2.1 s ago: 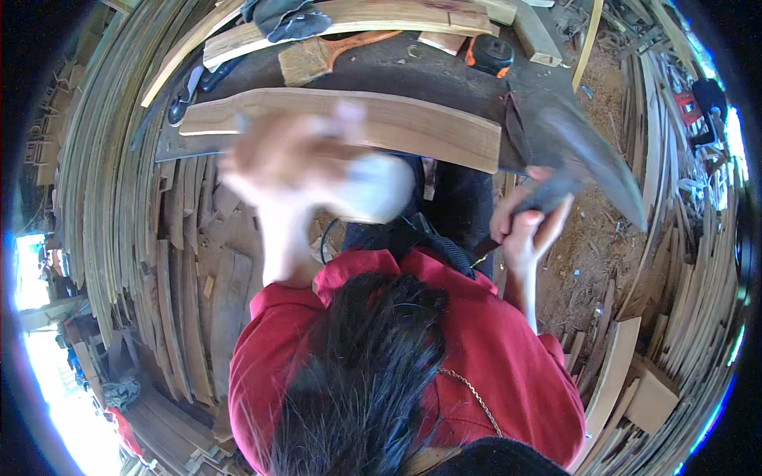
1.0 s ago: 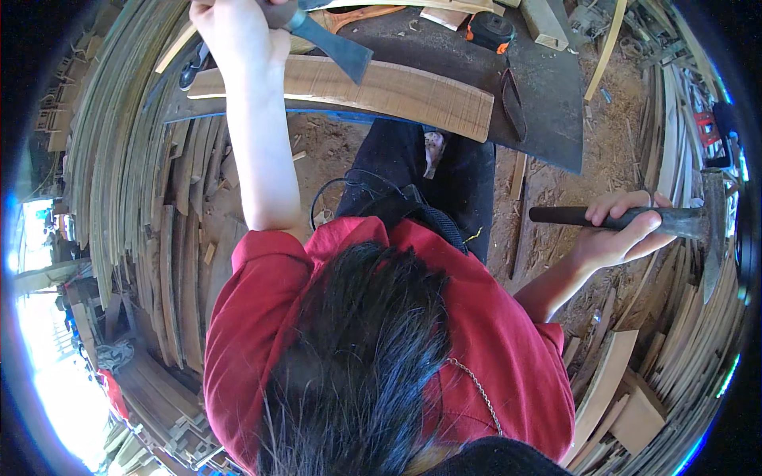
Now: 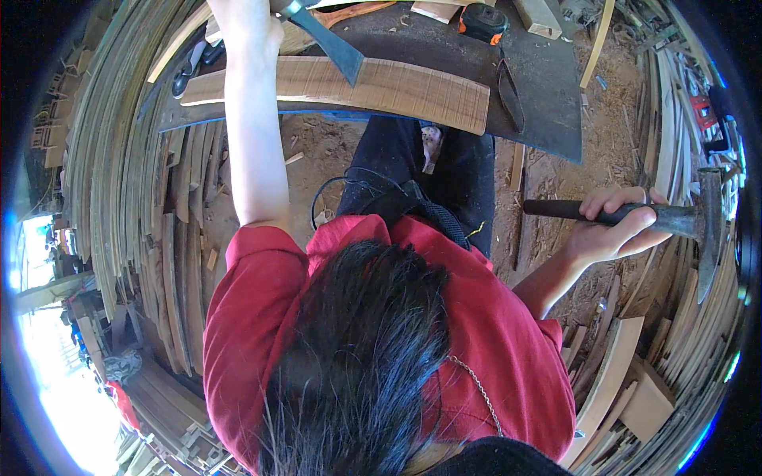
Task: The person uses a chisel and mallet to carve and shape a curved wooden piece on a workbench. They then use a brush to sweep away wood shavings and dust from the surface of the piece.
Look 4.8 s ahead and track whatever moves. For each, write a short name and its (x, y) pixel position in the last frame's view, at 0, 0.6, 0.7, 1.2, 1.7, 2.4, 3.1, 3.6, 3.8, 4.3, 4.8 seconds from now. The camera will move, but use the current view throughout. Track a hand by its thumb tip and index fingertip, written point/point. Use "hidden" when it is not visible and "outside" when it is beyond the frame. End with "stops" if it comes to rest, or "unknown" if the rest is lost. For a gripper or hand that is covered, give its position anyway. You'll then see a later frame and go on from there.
wood-handled chisel: (298, 15) outside outside outside (348, 35) outside (476, 37) (477, 48) (478, 53) (478, 63) (526, 140)
dark-handled metal hammer: (645, 217) (685, 59) hidden hidden (628, 73) (678, 110) (665, 140) (634, 143) (653, 176) (603, 167) (648, 291)
left hand: outside outside outside outside outside outside (537, 29)/(511, 13) (536, 52)/(520, 31) (541, 64)/(524, 39) (537, 77)/(524, 50) (568, 178)/(577, 155)

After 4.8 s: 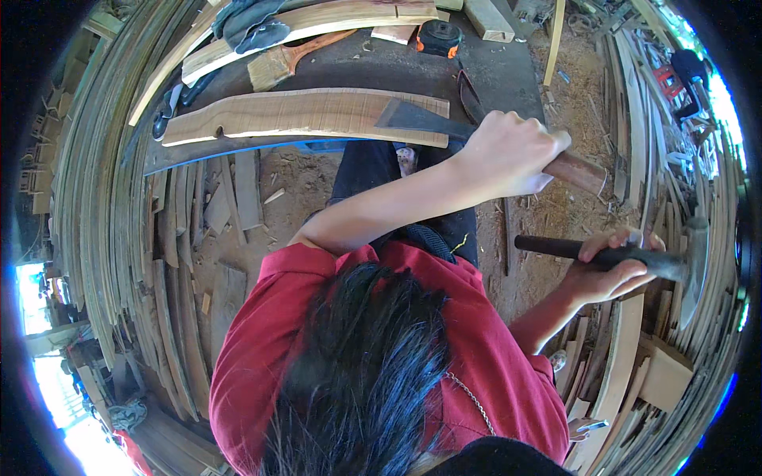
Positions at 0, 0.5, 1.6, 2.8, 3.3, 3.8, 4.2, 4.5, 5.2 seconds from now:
wood-handled chisel: (494, 143) (449, 113) (312, 86) (248, 96) (224, 99) (465, 168) (449, 141) (435, 150) (410, 137)
dark-handled metal hammer: (637, 259) (598, 227) (470, 141) (353, 114) (436, 137) (596, 232) (596, 247) (557, 217) (567, 230)
left hand: (540, 171)/(544, 147) (492, 126)/(493, 108) (362, 83)/(350, 65) (284, 88)/(268, 77) (249, 91)/(243, 77) (499, 194)/(516, 182) (486, 151)/(482, 140) (481, 150)/(459, 153) (458, 137)/(432, 139)
right hand: (649, 267)/(652, 231) (601, 215)/(597, 199) (454, 136)/(451, 134) (329, 124)/(336, 118) (411, 143)/(416, 142) (605, 216)/(600, 203) (619, 263)/(595, 222) (572, 246)/(531, 200) (572, 259)/(540, 207)

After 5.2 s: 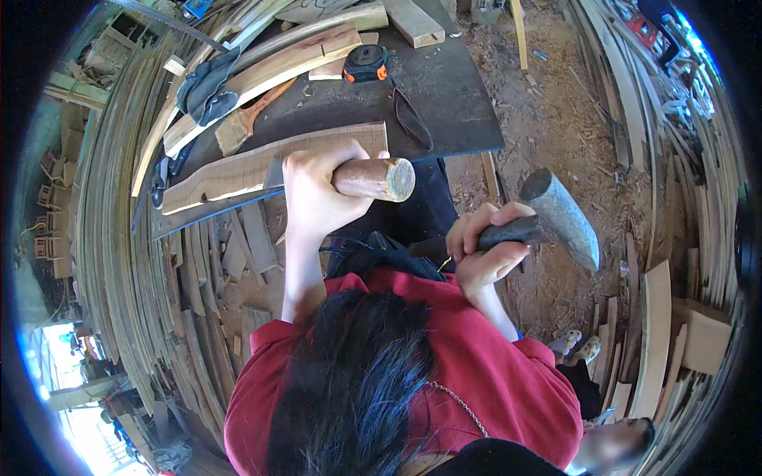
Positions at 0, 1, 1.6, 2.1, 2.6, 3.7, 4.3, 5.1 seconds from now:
wood-handled chisel: (339, 177) (324, 176) (308, 176) (278, 170) (258, 165) (239, 171) stops
dark-handled metal hammer: (518, 231) (492, 236) (437, 234) (423, 209) (392, 193) (345, 176) (356, 156) (340, 148)
left hand: (387, 164)/(361, 173) (363, 174)/(349, 166) (348, 170)/(331, 166) (310, 164)/(297, 155) (290, 156)/(278, 148) (268, 156)/(258, 154) (261, 152)/(251, 151) (263, 150)/(251, 148)
right hand: (524, 263)/(488, 211) (499, 265)/(483, 205) (430, 252)/(430, 204) (394, 225)/(414, 199) (376, 201)/(388, 179) (328, 190)/(349, 171) (334, 166)/(348, 156) (323, 154)/(331, 154)

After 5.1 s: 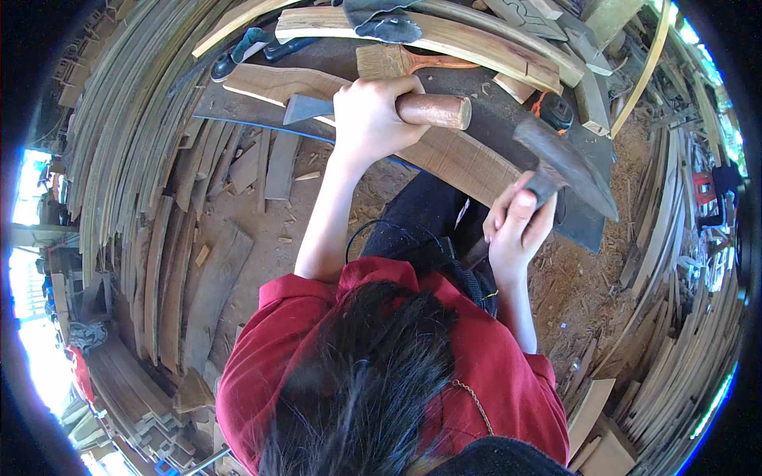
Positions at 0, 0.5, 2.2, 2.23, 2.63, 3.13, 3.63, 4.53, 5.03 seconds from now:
wood-handled chisel: (379, 108) (376, 107) (502, 191) (503, 189) (461, 147) (426, 129) (397, 118) (344, 87) (317, 77)
dark-handled metal hammer: (536, 193) (520, 184) (605, 337) (607, 338) (595, 309) (589, 273) (549, 224) (471, 163) (438, 153)
left hand: (424, 113)/(415, 103) (424, 111)/(413, 100) (533, 221)/(537, 209) (534, 220)/(537, 207) (499, 173)/(499, 161) (459, 149)/(459, 137) (431, 132)/(431, 120) (387, 98)/(382, 83) (357, 87)/(348, 75)
right hand: (526, 189)/(513, 183) (497, 182)/(493, 179) (614, 342)/(601, 322) (614, 345)/(603, 323) (597, 317)/(584, 289) (580, 266)/(570, 246) (523, 221)/(527, 205) (461, 166)/(468, 163) (420, 155)/(432, 153)

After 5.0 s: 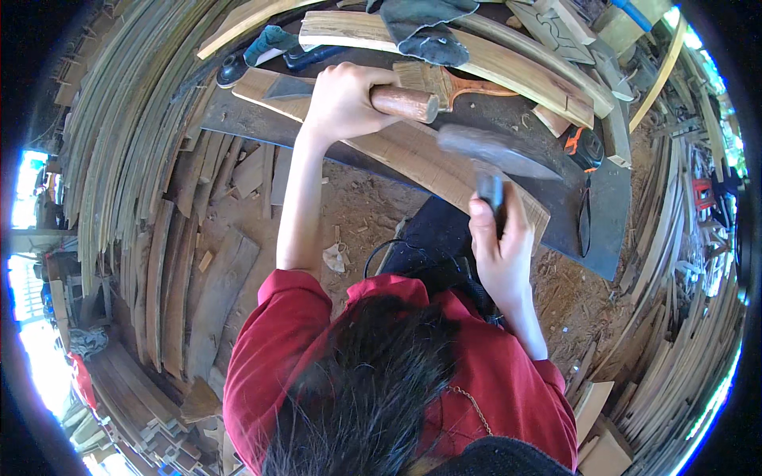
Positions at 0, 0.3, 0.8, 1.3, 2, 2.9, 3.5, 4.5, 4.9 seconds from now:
wood-handled chisel: (354, 94) (344, 88) (326, 82) (364, 97) (553, 240) (519, 219) (440, 145) (364, 100) (336, 87)
dark-handled metal hammer: (491, 196) (465, 166) (427, 163) (550, 211) (618, 345) (573, 311) (592, 286) (496, 177) (452, 142)
left hand: (398, 108)/(389, 95) (386, 100)/(377, 85) (362, 91)/(354, 78) (406, 87)/(391, 85) (581, 266)/(576, 258) (543, 229)/(545, 222) (472, 163)/(474, 154) (402, 111)/(400, 99) (375, 97)/(366, 86)
right hand: (474, 200)/(482, 194) (452, 174)/(463, 165) (414, 175)/(432, 164) (539, 217)/(538, 213) (627, 370)/(634, 333) (578, 324)/(574, 291) (588, 283)/(581, 258) (490, 187)/(493, 182) (449, 152)/(455, 150)

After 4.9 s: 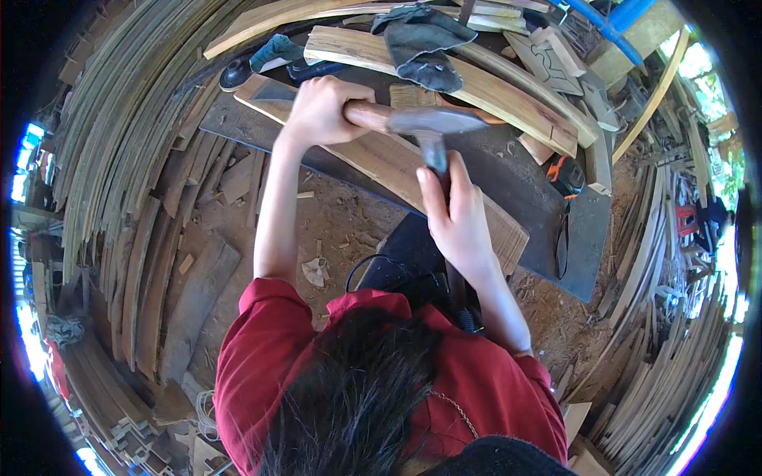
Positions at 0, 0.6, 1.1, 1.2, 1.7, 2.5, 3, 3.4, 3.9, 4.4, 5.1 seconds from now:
wood-handled chisel: (331, 106) (457, 152) (526, 101) (525, 99) stops
dark-handled metal hammer: (437, 167) (538, 246) (551, 281) (557, 280) (589, 194) (581, 177) (590, 208) stops
orange-handled paintbrush: (429, 102) (429, 102) (429, 102) (429, 102) (429, 102) (430, 105) (405, 88) (406, 128) (265, 68) (340, 92) (359, 112)
curved wooden board with knot hole: (383, 161) (383, 161) (383, 161) (383, 161) (383, 161) (383, 161) (383, 161) (383, 161) (383, 161) (383, 161) (438, 193)
left hand: (366, 119)/(359, 107) (465, 170)/(493, 147) (544, 139)/(558, 109) (546, 137)/(557, 108) (498, 130)/(511, 113) (432, 123)/(410, 95) (393, 103)/(400, 80) (396, 160)/(387, 143) (271, 89)/(262, 77) (339, 116)/(328, 102) (360, 136)/(344, 122)
right hand: (433, 176)/(439, 174) (552, 247)/(525, 248) (560, 283)/(544, 281) (563, 281)/(550, 279) (588, 194)/(603, 183) (575, 178)/(592, 165) (547, 238)/(554, 219) (466, 241)/(486, 212) (466, 239)/(485, 211) (466, 241)/(485, 212) (473, 252)/(498, 218)

